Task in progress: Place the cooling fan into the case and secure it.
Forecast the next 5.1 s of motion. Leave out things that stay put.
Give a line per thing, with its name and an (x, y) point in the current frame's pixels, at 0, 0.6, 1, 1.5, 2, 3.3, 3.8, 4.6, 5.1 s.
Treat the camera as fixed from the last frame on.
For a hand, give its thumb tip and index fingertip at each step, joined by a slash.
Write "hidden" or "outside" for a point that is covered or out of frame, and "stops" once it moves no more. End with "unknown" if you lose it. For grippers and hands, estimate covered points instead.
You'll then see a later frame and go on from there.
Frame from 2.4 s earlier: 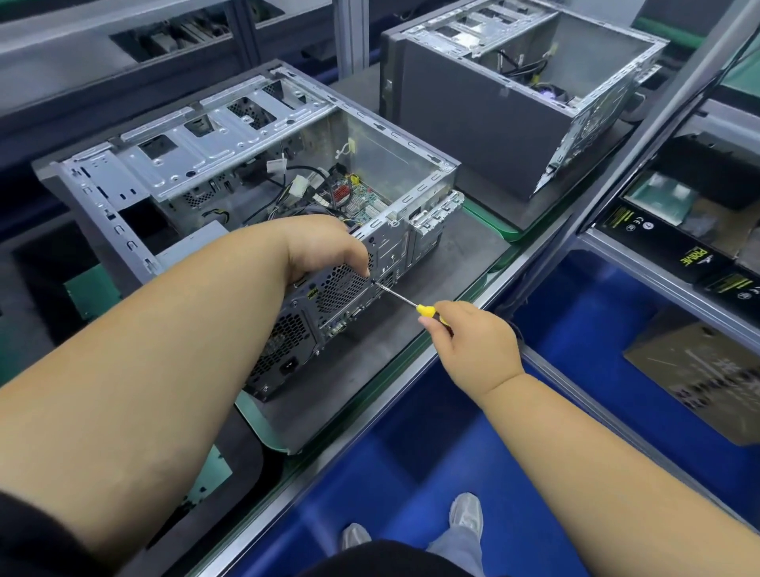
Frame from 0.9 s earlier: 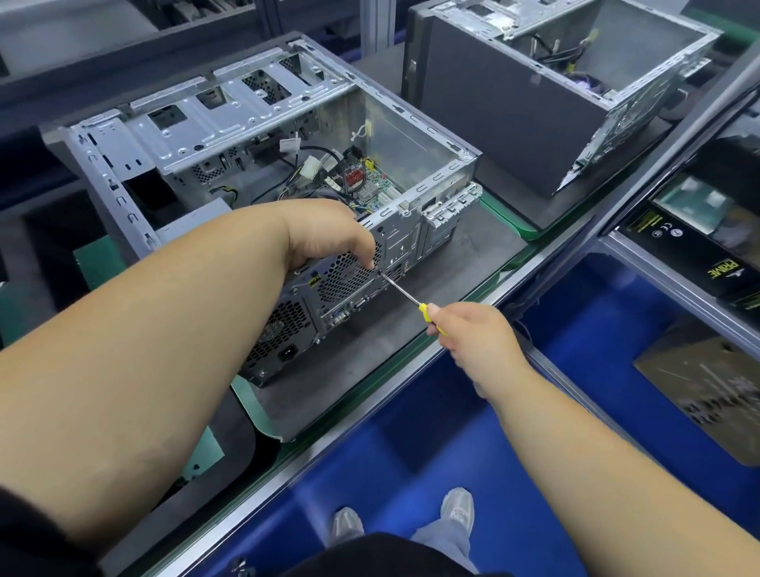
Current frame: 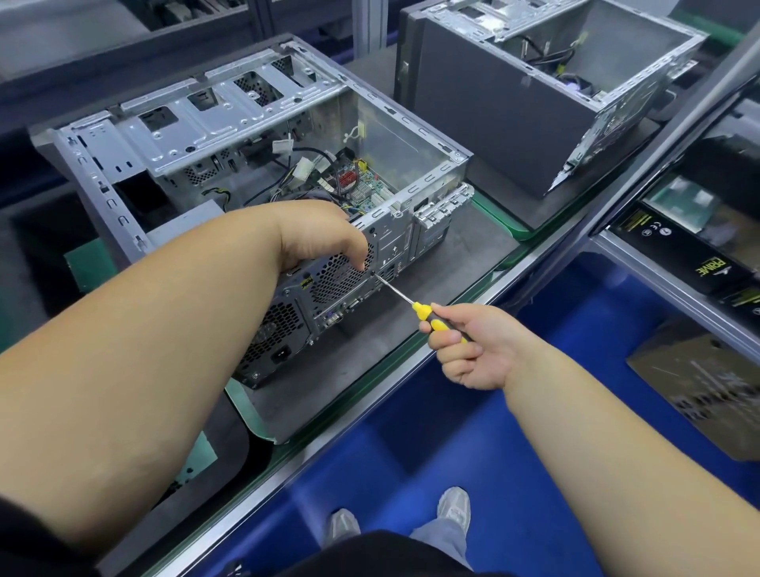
yellow and black screwdriver: (423, 312) (421, 310) (419, 313) (419, 315) (419, 315) (418, 313) (417, 314) (418, 313) (447, 295)
left hand: (372, 265)/(351, 252) (372, 265)/(347, 254) (371, 268)/(346, 255) (367, 266)/(344, 252) (369, 263)/(356, 238) (369, 267)/(347, 254) (365, 265)/(349, 250) (366, 264)/(348, 248) (386, 236)/(339, 239)
right hand: (429, 309)/(428, 328) (424, 313)/(431, 338) (416, 318)/(430, 335) (422, 306)/(418, 335) (423, 303)/(421, 336) (417, 305)/(413, 333) (416, 320)/(429, 333) (417, 307)/(413, 335) (448, 284)/(440, 317)

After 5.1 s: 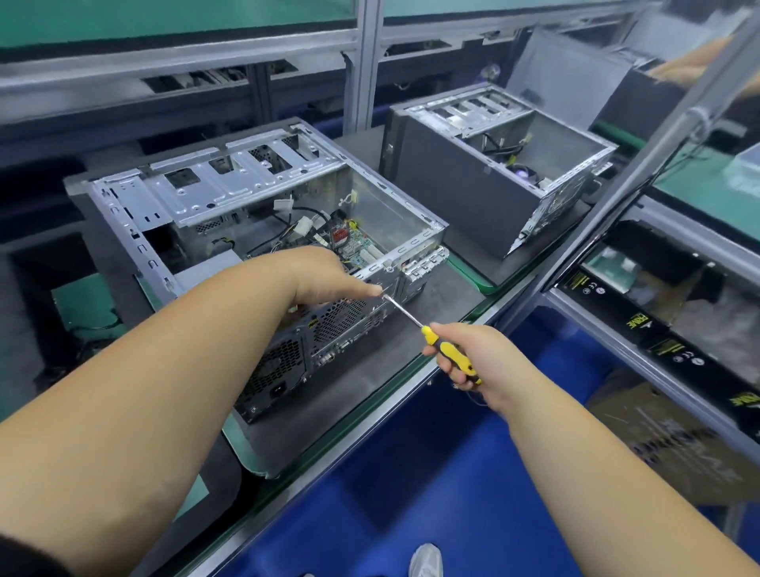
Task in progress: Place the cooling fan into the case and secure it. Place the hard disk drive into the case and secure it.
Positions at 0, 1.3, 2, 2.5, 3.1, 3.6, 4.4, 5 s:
yellow and black screwdriver: (430, 335) (433, 230) (440, 238) hidden hidden hidden hidden hidden
hard disk drive: hidden (80, 397) (80, 397) (80, 397) (80, 397) (89, 411) outside (183, 195)
left hand: (381, 285)/(337, 286) (376, 194)/(383, 195) (360, 203)/(367, 198) (233, 206)/(240, 198) outside (78, 394)/(49, 414) outside (99, 172)/(114, 193)
right hand: (430, 327)/(424, 354) (434, 232)/(443, 237) (425, 212)/(429, 211) (310, 152)/(321, 166) (49, 246)/(59, 261) (60, 255)/(69, 272) (40, 228)/(64, 235) (240, 184)/(236, 188)

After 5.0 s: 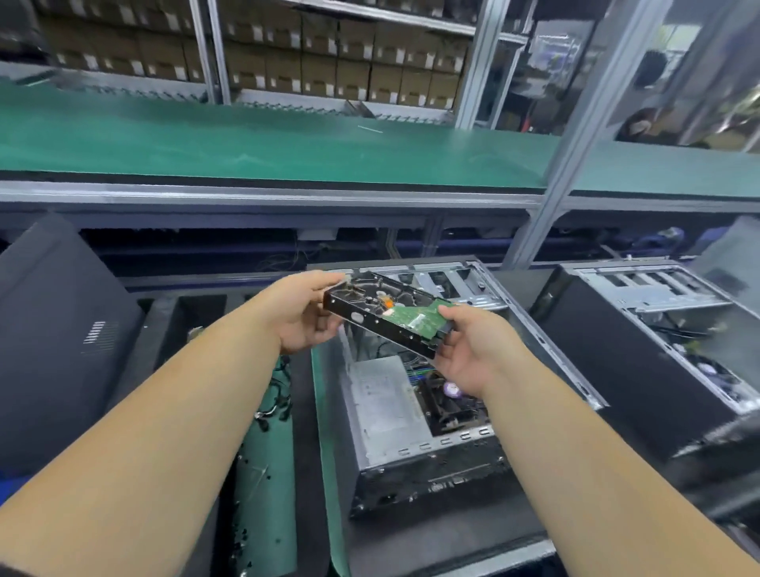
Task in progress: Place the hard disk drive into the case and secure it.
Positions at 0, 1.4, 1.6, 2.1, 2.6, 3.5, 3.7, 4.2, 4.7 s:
hard disk drive: (389, 312) (488, 337) (487, 337) (482, 321) (473, 320) (474, 313) stops
open computer case: (439, 387) (439, 387) (439, 387) (439, 387) (439, 387) (442, 370) (438, 365) (428, 356) (428, 356)
left hand: (346, 282)/(348, 296) (458, 342)/(450, 327) (457, 341)/(451, 325) (464, 336)/(469, 332) (456, 326)/(457, 321) (342, 341)/(332, 337) (340, 332)/(335, 331) (426, 314)/(406, 289) (511, 332)/(504, 312)
right hand: (430, 315)/(428, 317) (494, 349)/(490, 346) (492, 347)/(487, 345) (495, 312)/(480, 304) (486, 298)/(472, 319) (516, 333)/(513, 333) (513, 330)/(510, 330) (548, 333)/(551, 351) (565, 411)/(584, 408)

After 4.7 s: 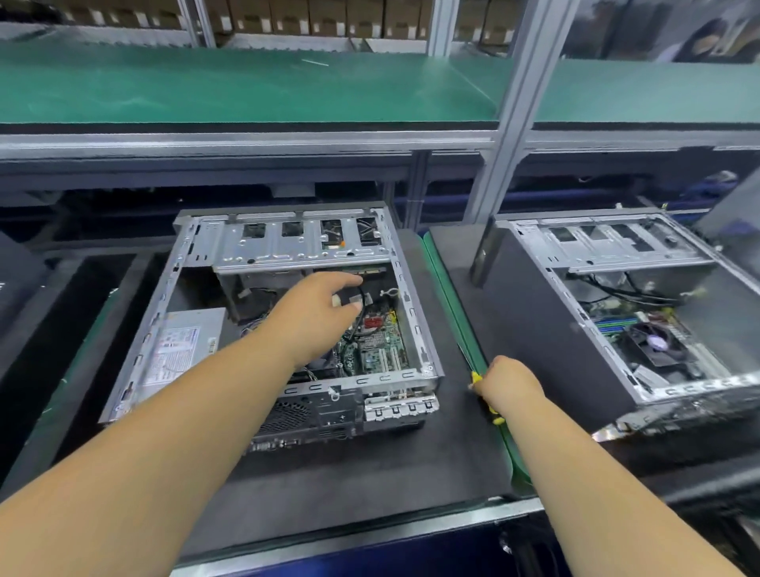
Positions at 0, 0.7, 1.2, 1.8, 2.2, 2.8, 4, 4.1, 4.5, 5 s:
yellow and black screwdriver: (477, 379) (434, 260) (23, 285) outside (62, 394) (52, 379) (68, 382) (46, 373) outside outside
left hand: (357, 297)/(362, 272) (285, 277)/(294, 252) (15, 286)/(39, 302) (2, 370)/(9, 371) (15, 396)/(23, 396) (18, 391)/(31, 388) (25, 384)/(41, 380) (27, 382)/(43, 378) (49, 345)/(67, 343) (72, 294)/(83, 289)
right hand: (469, 386)/(491, 384) (443, 263)/(443, 259) (93, 280)/(82, 265) outside (92, 386)/(92, 384) (83, 372)/(85, 369) (94, 376)/(99, 373) (78, 364)/(83, 362) outside (54, 230)/(49, 236)

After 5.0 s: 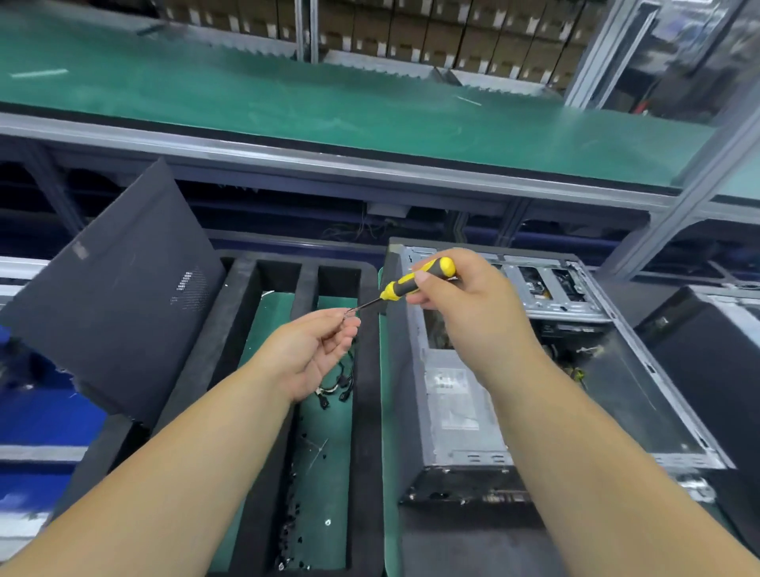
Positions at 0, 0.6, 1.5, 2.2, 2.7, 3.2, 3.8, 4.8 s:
yellow and black screwdriver: (394, 290) (605, 267) (638, 270) (631, 272) (627, 271) (629, 268) (589, 237) (571, 247)
small silver screw: (349, 314) (531, 292) (580, 298) (585, 299) (573, 299) (591, 297) (570, 270) (554, 279)
left hand: (341, 317)/(352, 314) (509, 291)/(521, 295) (560, 297)/(568, 304) (568, 301)/(579, 300) (562, 298)/(560, 304) (539, 291)/(557, 319) (562, 329)/(553, 331) (557, 329)/(550, 330)
right hand: (422, 273)/(417, 277) (642, 247)/(634, 256) (674, 243)/(663, 253) (654, 250)/(647, 249) (645, 251)/(647, 245) (646, 248)/(648, 243) (595, 212)/(597, 218) (573, 228)/(578, 230)

